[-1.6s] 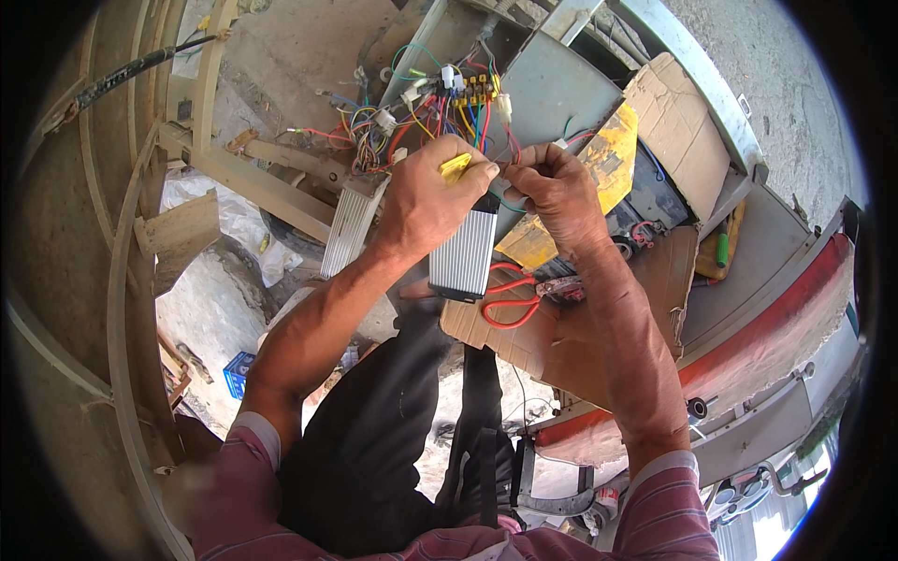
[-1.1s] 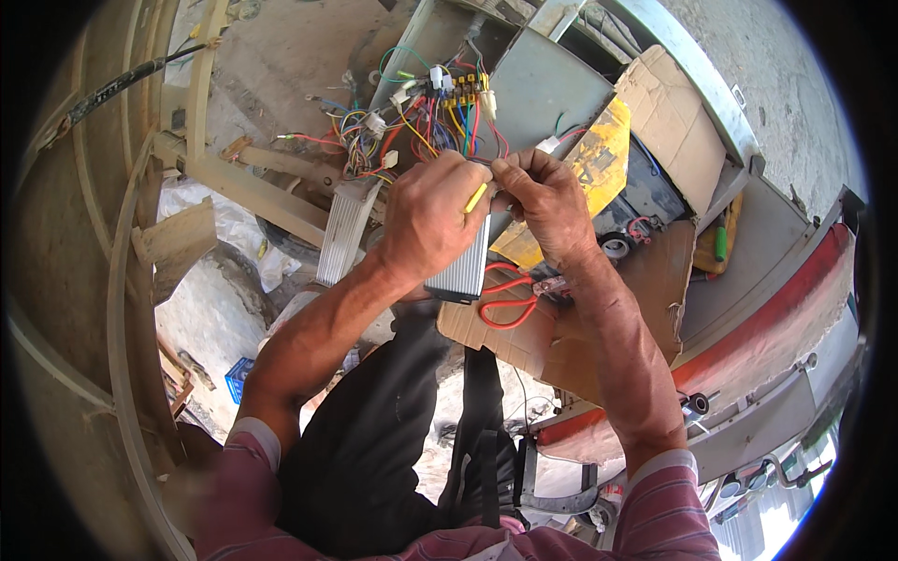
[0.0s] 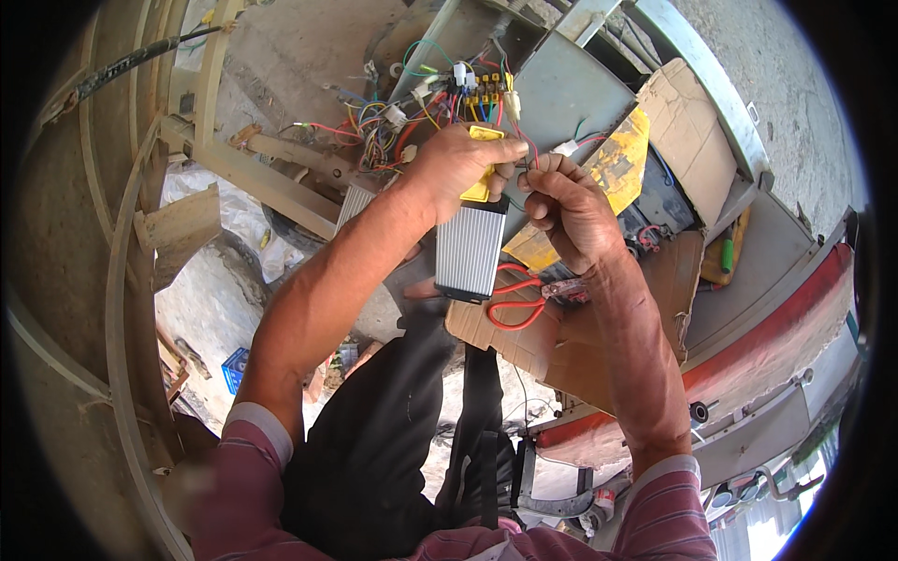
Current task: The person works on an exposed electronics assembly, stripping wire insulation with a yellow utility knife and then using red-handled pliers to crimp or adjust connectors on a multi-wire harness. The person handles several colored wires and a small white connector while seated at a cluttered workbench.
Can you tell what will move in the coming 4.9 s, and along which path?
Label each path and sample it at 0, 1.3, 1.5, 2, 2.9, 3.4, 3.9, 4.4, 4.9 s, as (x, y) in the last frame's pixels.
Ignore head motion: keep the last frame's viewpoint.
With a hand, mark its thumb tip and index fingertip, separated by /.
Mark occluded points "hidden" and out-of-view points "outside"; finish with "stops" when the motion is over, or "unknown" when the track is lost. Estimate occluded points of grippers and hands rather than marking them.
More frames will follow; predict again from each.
flat yellow plastic piece (utility knife): (481, 163) (426, 137) (420, 137) (449, 137) (484, 161) (488, 162) (485, 163) (483, 162) (473, 161)
white connector with short red, green and black wires: (565, 149) (563, 137) (565, 128) (566, 160) (563, 178) (564, 174) (561, 168) (550, 166) (531, 172)
cream plastic plug: (512, 107) (495, 86) (490, 83) (497, 92) (516, 104) stops
left hand: (522, 144)/(519, 155) (463, 121)/(472, 116) (456, 117)/(465, 112) (486, 140)/(488, 136) (509, 170)/(516, 157) (510, 169)/(517, 157) (509, 169)/(513, 156) (507, 168)/(512, 154) (500, 167)/(504, 164)
right hand: (535, 173)/(536, 173) (551, 145)/(537, 164) (549, 142)/(537, 157) (549, 174)/(534, 175) (548, 192)/(534, 187) (549, 190)/(535, 187) (551, 183)/(534, 184) (540, 184)/(527, 190) (521, 195)/(522, 200)

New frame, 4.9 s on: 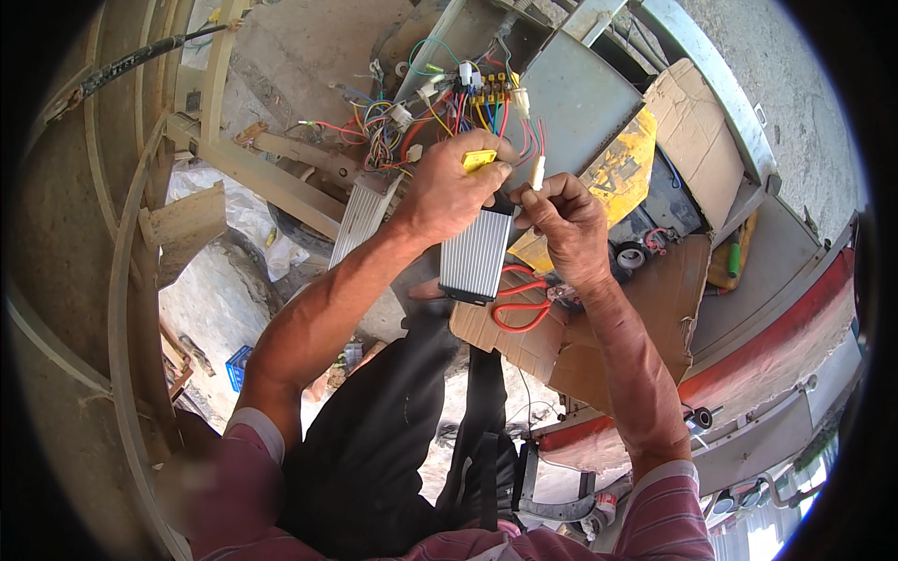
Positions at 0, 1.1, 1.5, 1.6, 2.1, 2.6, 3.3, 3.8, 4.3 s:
flat yellow plastic piece (utility knife): (478, 161) (466, 170) (468, 169) (468, 169) (472, 169) (442, 148) (507, 80) stops
white connector with short red, green and black wires: (537, 173) (510, 177) (511, 177) (512, 179) (517, 181) (482, 146) hidden hidden hidden
cream plastic plug: (522, 104) (522, 104) (522, 104) (522, 104) (522, 104) (535, 93) stops
left hand: (506, 167)/(510, 164) (500, 164)/(508, 165) (502, 165)/(508, 165) (504, 165)/(510, 165) (510, 165)/(510, 165) (468, 122)/(479, 123) (519, 98)/(530, 76) stops
right hand: (527, 196)/(528, 201) (515, 196)/(515, 190) (516, 198)/(515, 191) (517, 198)/(515, 191) (546, 127)/(542, 132) (534, 89)/(523, 103) (542, 90)/(537, 108) stops

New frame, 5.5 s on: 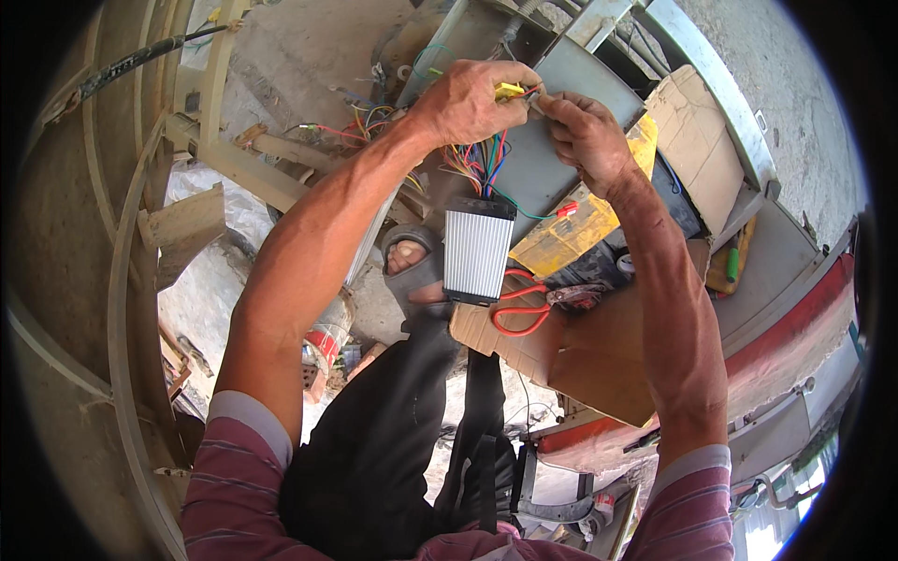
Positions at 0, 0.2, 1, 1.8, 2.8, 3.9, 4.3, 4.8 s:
flat yellow plastic piece (utility knife): (508, 91) (506, 94) (505, 87) (486, 132) (485, 135) (484, 129) (488, 119) (497, 117)
white connector with short red, green and black wires: hidden hidden hidden (495, 152) (512, 133) (509, 138) (515, 146) (516, 157)
left hand: (518, 104)/(534, 86) (517, 106)/(535, 90) (507, 96)/(514, 81) (527, 130)/(520, 120) (508, 94)/(517, 98) (513, 102)/(513, 100) (525, 115)/(518, 100) (524, 123)/(525, 117)
right hand: (542, 97)/(540, 113) (541, 101)/(536, 116) (550, 110)/(542, 129) (618, 183)/(627, 166) (558, 107)/(544, 109) (548, 110)/(539, 109) (540, 116)/(540, 118) (537, 125)/(537, 119)

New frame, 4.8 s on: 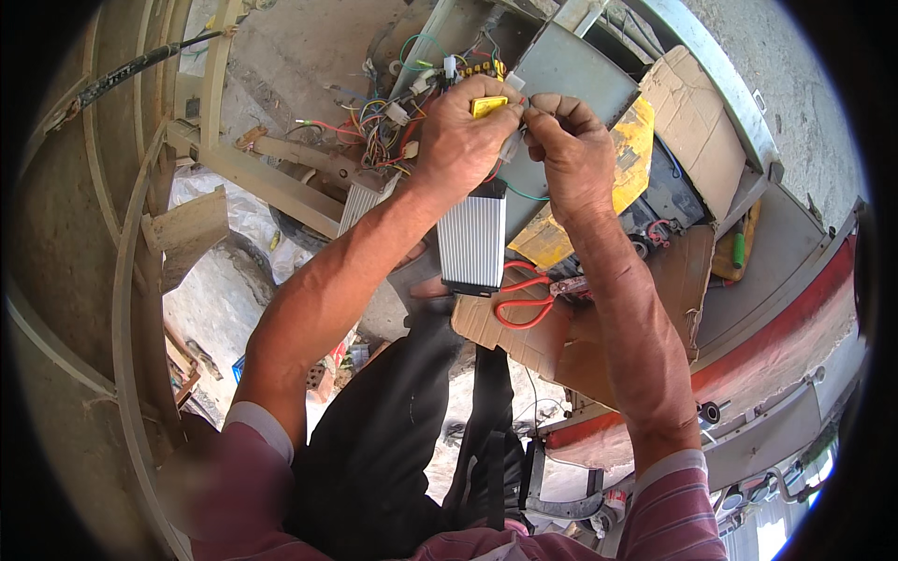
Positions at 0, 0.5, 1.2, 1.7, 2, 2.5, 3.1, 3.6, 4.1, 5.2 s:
flat yellow plastic piece (utility knife): (488, 107) (486, 109) (484, 111) (484, 110) (484, 109) (486, 108) (486, 107) (478, 110) (461, 131) (444, 143)
white connector with short red, green and black wires: (509, 146) (507, 150) (506, 151) (504, 151) (504, 151) (504, 151) (504, 150) (499, 151) (494, 162) (498, 154)
left hand: (516, 111)/(517, 105) (513, 116)/(513, 110) (513, 116)/(512, 111) (512, 117)/(510, 112) (512, 117)/(511, 110) (513, 117)/(514, 109) (514, 116)/(515, 108) (512, 116)/(513, 107) (497, 125)/(496, 116) (452, 95)/(465, 105)
right hand: (529, 112)/(530, 106) (525, 116)/(524, 111) (523, 118)/(522, 112) (522, 118)/(522, 112) (523, 117)/(521, 111) (525, 118)/(523, 113) (529, 117)/(528, 112) (535, 124)/(532, 114) (524, 145)/(520, 128) (524, 138)/(520, 139)

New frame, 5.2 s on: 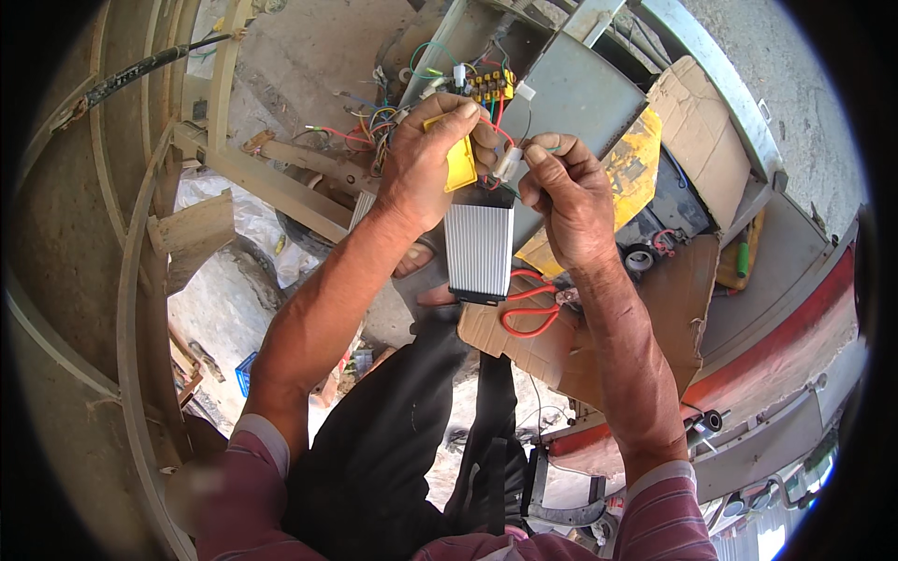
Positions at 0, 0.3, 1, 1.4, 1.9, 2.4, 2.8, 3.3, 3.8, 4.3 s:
flat yellow plastic piece (utility knife): (455, 153) (440, 143) (484, 158) (487, 160) (479, 176) (486, 185) (505, 194) (506, 186) (531, 205) (609, 259)
white connector with short red, green and black wires: (508, 164) (519, 157) (524, 150) (529, 151) (519, 167) (526, 184) (539, 195) (553, 197) (569, 180) (562, 184)
small white socket on dark cable: (525, 90) (525, 90) (525, 90) (525, 90) (525, 88) (565, 71) (565, 92) (580, 87) stops
left hand: (463, 105)/(476, 115) (463, 107)/(471, 105) (516, 172)/(514, 153) (521, 169)/(518, 154) (512, 188)/(508, 173) (515, 200)/(513, 186) (527, 205)/(526, 190) (526, 198)/(526, 184) (561, 192)/(574, 185) (609, 276)/(624, 232)
right hand: (534, 148)/(529, 149) (543, 143)/(538, 143) (549, 134)/(545, 134) (533, 148)/(525, 144) (526, 99)/(537, 81) (561, 80)/(557, 82) (563, 98)/(562, 97) (577, 90)/(574, 80) (576, 88)/(574, 83) (574, 85)/(579, 88)

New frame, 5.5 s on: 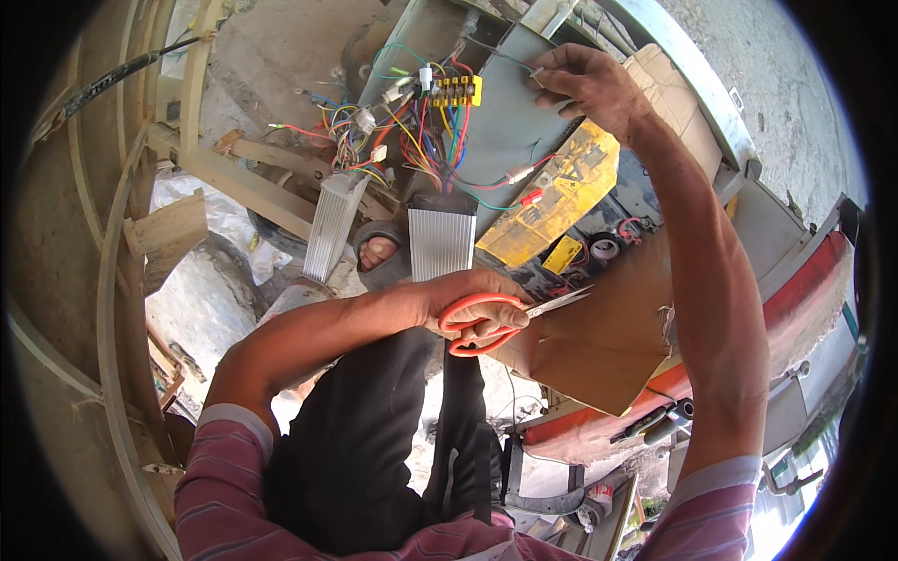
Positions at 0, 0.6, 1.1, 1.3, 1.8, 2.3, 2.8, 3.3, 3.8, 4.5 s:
red-handled scissors: (508, 317) (409, 168) (414, 148) (408, 145) (425, 135) (454, 119) (463, 107) (473, 98) (478, 94) (461, 115)
small white socket on dark cable: (539, 76) (527, 62) (527, 64) (531, 66) hidden hidden hidden hidden (554, 30) (564, 26)
left hand: (524, 322)/(533, 322) (401, 163)/(401, 199) (404, 146)/(433, 143) (401, 134)/(428, 137) (415, 110)/(447, 123) (450, 101)/(479, 87) (468, 104)/(486, 102) (483, 88)/(496, 100) (487, 91)/(500, 92) (472, 118)/(485, 105)
right hand: (541, 76)/(538, 76) (533, 59)/(525, 60) (530, 59)/(525, 60) (527, 65)/(531, 62) (517, 29)/(526, 25) (518, 21)/(523, 26) (518, 24)/(525, 26) (519, 26)/(525, 27) (521, 28)/(527, 31) (533, 20)/(532, 27)

